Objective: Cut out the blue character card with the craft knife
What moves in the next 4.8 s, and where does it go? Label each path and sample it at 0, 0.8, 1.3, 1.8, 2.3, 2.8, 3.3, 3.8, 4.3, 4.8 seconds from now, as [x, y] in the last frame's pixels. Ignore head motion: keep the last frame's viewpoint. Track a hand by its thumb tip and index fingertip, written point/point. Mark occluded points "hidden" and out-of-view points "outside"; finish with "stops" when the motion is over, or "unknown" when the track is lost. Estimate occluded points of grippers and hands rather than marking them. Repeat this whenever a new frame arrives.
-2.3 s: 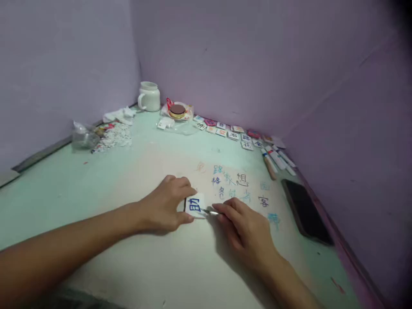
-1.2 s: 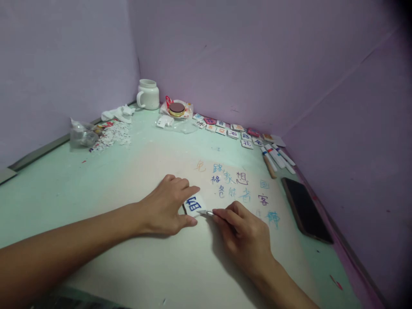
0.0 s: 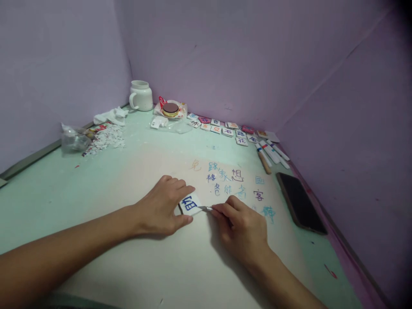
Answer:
white card with blue 助 character: [189, 204] [189, 204] [190, 205] [190, 205] [192, 204] [191, 205] [191, 207] [193, 207] [194, 208] [196, 210]
silver craft knife: [213, 210] [211, 211] [213, 212] [211, 212] [219, 209] [229, 204] [234, 202] [232, 202] [212, 222] [212, 222]
left hand: [191, 216]/[196, 196] [190, 217]/[197, 195] [191, 217]/[196, 194] [190, 216]/[196, 195] [191, 217]/[196, 194] [169, 198]/[193, 179] [184, 197]/[188, 186] [198, 220]/[182, 210] [185, 218]/[200, 198] [185, 216]/[207, 205]
right hand: [219, 210]/[214, 210] [215, 208]/[208, 210] [219, 213]/[212, 212] [215, 210]/[208, 212] [219, 208]/[213, 208] [225, 203]/[221, 202] [231, 200]/[226, 200] [230, 202]/[225, 201] [213, 222]/[207, 220] [213, 221]/[208, 222]

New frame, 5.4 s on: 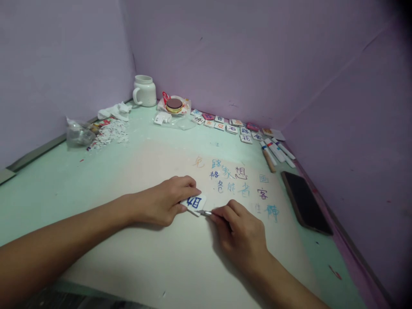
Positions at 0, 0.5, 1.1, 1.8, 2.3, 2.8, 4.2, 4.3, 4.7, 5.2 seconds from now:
silver craft knife: [214, 215] [214, 212] [214, 211] [218, 211] [227, 203] [230, 202] [229, 198] [230, 200] [231, 204] [227, 213]
left hand: [184, 206]/[202, 201] [184, 205]/[200, 202] [184, 205]/[200, 201] [194, 221]/[201, 193] [182, 200]/[204, 187] [194, 220]/[193, 190] [188, 201]/[205, 184] [195, 202]/[204, 184] [198, 214]/[199, 191] [194, 216]/[203, 201]
right hand: [216, 214]/[214, 216] [217, 211]/[214, 215] [216, 210]/[214, 213] [220, 211]/[216, 213] [227, 203]/[220, 204] [230, 200]/[223, 195] [227, 199]/[220, 195] [228, 199]/[222, 196] [228, 204]/[221, 200] [228, 212]/[223, 211]

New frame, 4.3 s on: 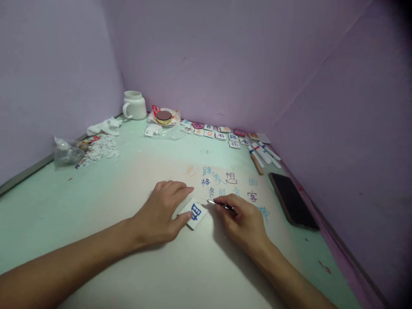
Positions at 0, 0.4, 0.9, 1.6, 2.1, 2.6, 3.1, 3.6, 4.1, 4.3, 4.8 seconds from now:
white card with blue 助 character: [194, 214] [192, 214] [189, 217] [189, 216] [189, 215] [190, 214] [187, 216] [188, 217] [188, 217] [189, 220] [185, 202]
silver craft knife: [222, 206] [223, 210] [220, 220] [215, 216] [213, 216] [215, 212] [220, 211] [211, 216] [217, 202] [219, 203] [229, 197]
left hand: [188, 212]/[195, 193] [192, 224]/[192, 200] [188, 227]/[196, 210] [187, 225]/[195, 207] [190, 226]/[195, 207] [193, 225]/[195, 208] [187, 226]/[188, 202] [187, 228]/[187, 208] [188, 229]/[186, 213] [185, 229]/[186, 212] [184, 211]/[183, 196]
right hand: [220, 205]/[214, 203] [221, 210]/[214, 207] [221, 219]/[215, 218] [221, 217]/[212, 218] [219, 215]/[213, 224] [219, 210]/[214, 217] [220, 210]/[216, 210] [213, 215]/[209, 218] [218, 202]/[217, 203] [219, 201]/[217, 202] [228, 196]/[224, 197]

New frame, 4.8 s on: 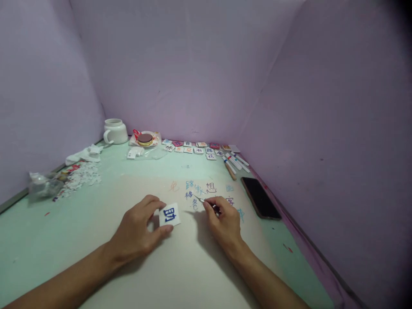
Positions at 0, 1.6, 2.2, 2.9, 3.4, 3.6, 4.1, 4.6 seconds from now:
white card with blue 助 character: [169, 215] [230, 182] [246, 177] [255, 177] [234, 182] [228, 185] [221, 193] [225, 180]
silver craft knife: [207, 204] [243, 200] [256, 197] [265, 198] [248, 199] [241, 202] [236, 209] [236, 196]
left hand: [169, 223]/[168, 210] outside/[170, 303] [239, 285]/[243, 245] [249, 246]/[244, 217] [168, 168]/[167, 170] [166, 177]/[163, 174] [163, 176]/[160, 186] [184, 271]/[203, 247]
right hand: [206, 203]/[204, 205] [233, 185]/[237, 190] [248, 181]/[249, 186] [257, 181]/[257, 187] [238, 185]/[239, 190] [230, 189]/[232, 195] [222, 195]/[227, 202] [226, 182]/[228, 187]

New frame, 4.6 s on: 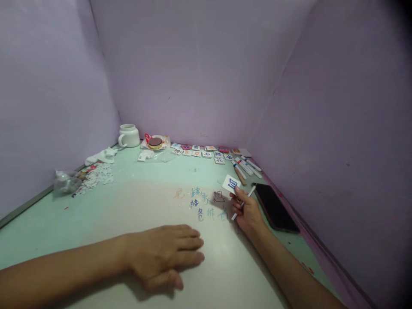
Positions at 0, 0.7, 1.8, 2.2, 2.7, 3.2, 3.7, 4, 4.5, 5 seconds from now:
white card with blue 助 character: [232, 185] [225, 188] [227, 187] [239, 183] [234, 184] [232, 186] [231, 186] [188, 220] [188, 223] [189, 226]
silver craft knife: [244, 203] [242, 202] [243, 203] [251, 202] [248, 202] [246, 203] [246, 202] [222, 225] [211, 212] [212, 216]
left hand: [184, 279]/[205, 255] [202, 195]/[189, 179] [198, 184]/[192, 171] [222, 238]/[229, 218] [172, 183]/[170, 170] [138, 175]/[137, 164] [156, 189]/[153, 178] [165, 194]/[163, 178] [188, 239]/[186, 222] [186, 239]/[190, 218]
right hand: [232, 187]/[236, 192] [229, 190]/[231, 198] [232, 189]/[232, 196] [243, 185]/[244, 193] [237, 186]/[239, 193] [235, 188]/[238, 194] [233, 188]/[237, 194] [202, 215]/[204, 224] [210, 214]/[213, 229] [214, 217]/[207, 217]

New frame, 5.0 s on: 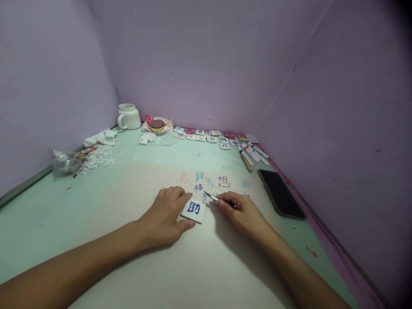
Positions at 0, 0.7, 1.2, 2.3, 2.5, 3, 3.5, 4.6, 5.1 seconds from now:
silver craft knife: [218, 200] [218, 205] [217, 209] [216, 209] [215, 209] [215, 211] [215, 211] [214, 208] [213, 226]
right hand: [219, 201]/[212, 201] [217, 204]/[213, 206] [217, 208]/[214, 210] [213, 207]/[214, 210] [211, 206]/[214, 209] [214, 208]/[216, 211] [213, 209]/[215, 212] [213, 206]/[215, 210] [214, 223]/[217, 226]

